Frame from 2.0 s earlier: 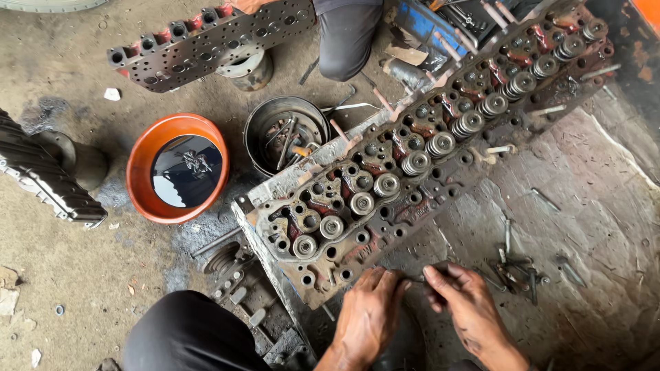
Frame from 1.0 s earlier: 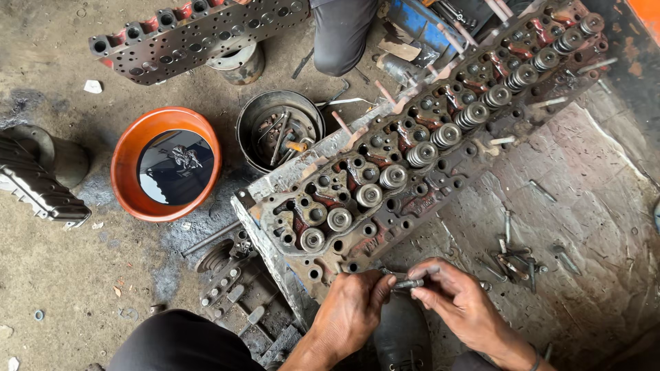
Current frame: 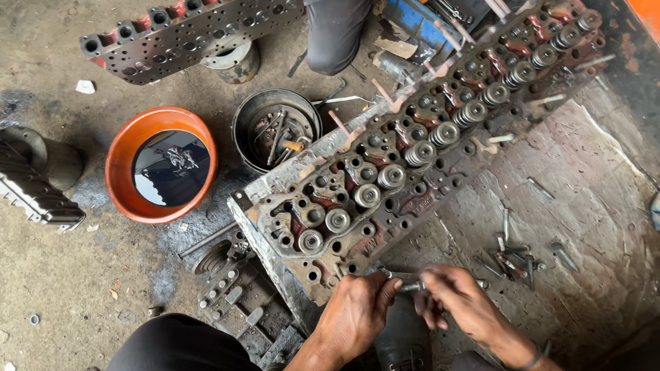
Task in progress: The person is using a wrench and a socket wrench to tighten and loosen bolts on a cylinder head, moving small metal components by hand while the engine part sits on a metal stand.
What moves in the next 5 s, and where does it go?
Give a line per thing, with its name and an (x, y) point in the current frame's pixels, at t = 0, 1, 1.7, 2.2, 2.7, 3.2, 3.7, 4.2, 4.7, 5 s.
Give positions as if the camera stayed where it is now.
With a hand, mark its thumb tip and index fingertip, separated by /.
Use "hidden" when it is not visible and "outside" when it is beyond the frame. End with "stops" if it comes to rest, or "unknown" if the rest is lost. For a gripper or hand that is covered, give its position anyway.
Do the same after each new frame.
threaded metal stud: (410, 286) (422, 294) (428, 285) (433, 286) (435, 283) (437, 283) (439, 277) (487, 232) (538, 206) (538, 206)
left hand: (397, 283)/(388, 294) (411, 299)/(401, 290) (414, 291)/(396, 293) (419, 290)/(398, 295) (418, 287)/(399, 280) (426, 293)/(402, 293) (400, 259)/(391, 308) (420, 284)/(403, 293) (417, 331)/(399, 309) (411, 343)/(387, 319)
right hand: (423, 276)/(416, 281) (430, 288)/(419, 295) (439, 284)/(429, 283) (441, 285)/(429, 284) (440, 282)/(429, 283) (443, 278)/(432, 279) (443, 288)/(434, 275) (489, 238)/(485, 236) (548, 207)/(544, 211) (534, 213)/(532, 218)

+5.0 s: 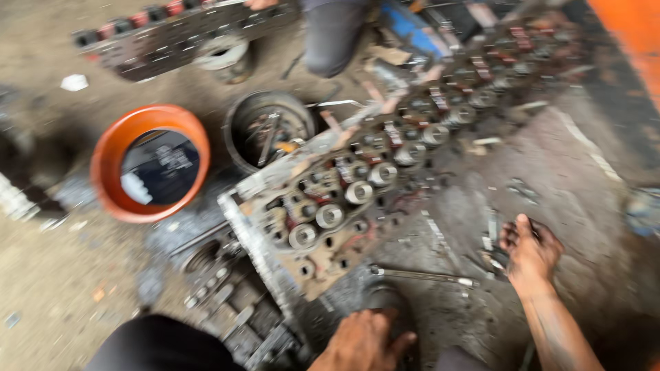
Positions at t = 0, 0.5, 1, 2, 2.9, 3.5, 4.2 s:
small steel nut: hidden (338, 287) (345, 289) (351, 280) (346, 282) (338, 284) hidden
left hand: (406, 342)/(382, 319) (409, 361)/(397, 349) (408, 365)/(404, 359) (403, 370)/(385, 360) (402, 359)/(396, 350) (400, 363)/(393, 354) (393, 367)/(382, 343)
right hand: (520, 217)/(519, 222) (335, 292)/(336, 279) (349, 302)/(342, 282) (359, 298)/(354, 270) (335, 300)/(363, 277) (335, 290)/(350, 286) (425, 257)/(442, 253)

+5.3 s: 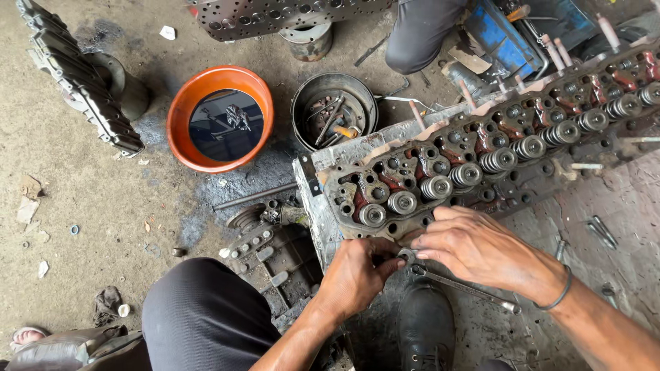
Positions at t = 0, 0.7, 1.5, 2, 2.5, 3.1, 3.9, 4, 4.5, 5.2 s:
open-ended steel wrench: (421, 258) (429, 264) (339, 239) (434, 257) (369, 283) (367, 277) (365, 268) (356, 273) (403, 236) (367, 289)
small steel nut: (404, 257) (400, 257) (401, 257) (402, 256) (394, 260) (394, 255) (393, 250) (390, 253) (391, 255) (392, 259)
left hand: (402, 261)/(397, 249) (395, 262)/(392, 252) (275, 196)/(293, 199) (374, 254)/(373, 267) (341, 305)/(347, 292) (454, 164)/(441, 162) (336, 288)/(330, 272) (308, 277)/(305, 264) (464, 185)/(459, 191) (353, 305)/(352, 298)
right hand: (424, 258)/(418, 244) (435, 284)/(423, 255) (345, 245)/(334, 227) (465, 246)/(486, 267) (357, 311)/(355, 313) (531, 197)/(512, 213) (362, 277)/(354, 286) (362, 282)/(355, 287) (506, 220)/(494, 220) (372, 288)/(361, 293)

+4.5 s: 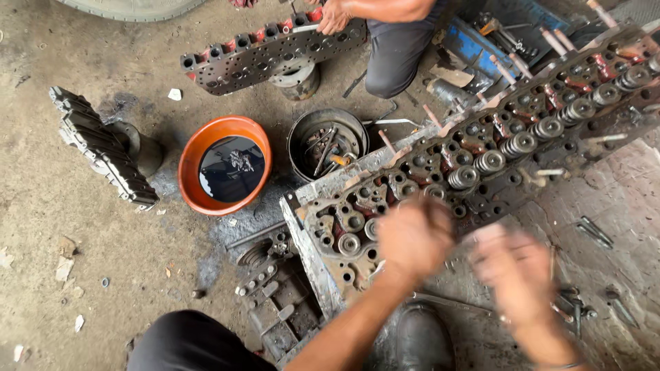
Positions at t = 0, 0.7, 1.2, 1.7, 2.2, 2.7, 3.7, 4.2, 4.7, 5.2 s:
open-ended steel wrench: (384, 264) (364, 317) (393, 305) (422, 293) (391, 324) (373, 326) (407, 308) (359, 309) (353, 314) hidden
left hand: (436, 210)/(435, 215) (349, 334)/(349, 327) (414, 181)/(408, 189) (496, 322)/(485, 319) outside (328, 330)/(345, 316) (482, 341)/(468, 338) (358, 358)/(352, 349) (301, 308)/(331, 307) (429, 188)/(424, 210)
right hand: (486, 240)/(476, 241) (368, 316)/(360, 321) (422, 284)/(419, 286) (449, 228)/(460, 230) (399, 312)/(399, 303) (380, 316)/(371, 326) (500, 256)/(489, 254) (367, 299)/(366, 311) (362, 310)/(363, 311) (510, 251)/(513, 239)

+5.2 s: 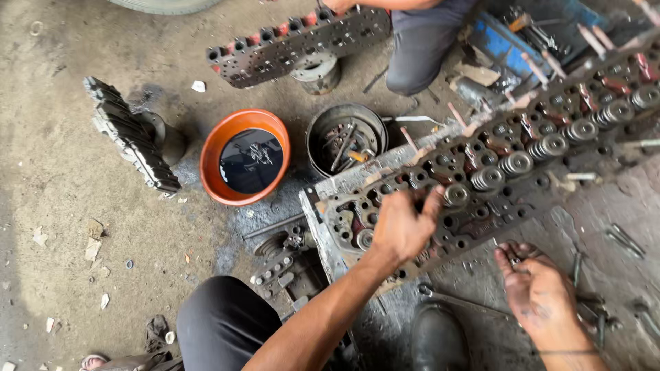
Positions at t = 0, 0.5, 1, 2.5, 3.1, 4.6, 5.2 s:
open-ended steel wrench: hidden hidden hidden hidden (379, 270) (417, 268) (445, 296)
small steel nut: (395, 284) (407, 280) (405, 286) (407, 287) (392, 290) (394, 291) (417, 286)
left hand: (440, 190)/(433, 212) (374, 165)/(380, 196) (347, 148)/(360, 175) (353, 156)/(360, 188) (384, 190)/(381, 221) (476, 206)/(488, 237) (402, 205)/(398, 198)
right hand: (519, 257)/(523, 245) (437, 296)/(426, 284) (410, 297)/(411, 284) (412, 293)/(422, 293) (417, 287)/(416, 260) (441, 288)/(419, 266) (453, 309)/(454, 282)

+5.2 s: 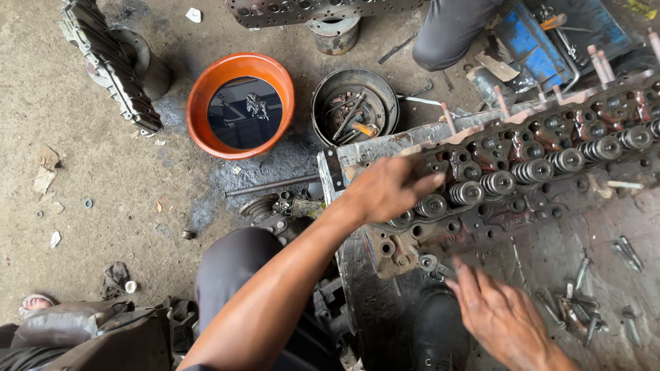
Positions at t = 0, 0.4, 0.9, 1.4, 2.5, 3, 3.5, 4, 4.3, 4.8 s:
open-ended steel wrench: (452, 274) (415, 302) (399, 329) (441, 243) (462, 299) (456, 267) (455, 272) (451, 270) (435, 287) (452, 289)
small steel nut: (428, 263) (426, 264) (417, 261) (421, 261) (420, 262) (425, 267) (425, 265) (423, 263) (428, 259) (414, 265)
left hand: (443, 175)/(426, 171) (435, 201)/(423, 195) (434, 188)/(419, 185) (435, 184)/(421, 181) (438, 179)/(428, 174) (432, 177)/(421, 173) (432, 174)/(420, 172) (431, 175)/(419, 173) (434, 169)/(422, 167) (435, 174)/(425, 171)
right hand: (459, 287)/(462, 262) (414, 296)/(403, 302) (408, 344)/(401, 328) (444, 258)/(434, 243) (452, 295)/(450, 291) (442, 271)/(450, 256) (442, 269)/(450, 256) (438, 273)/(454, 276) (437, 277)/(435, 304) (442, 281)/(439, 300)

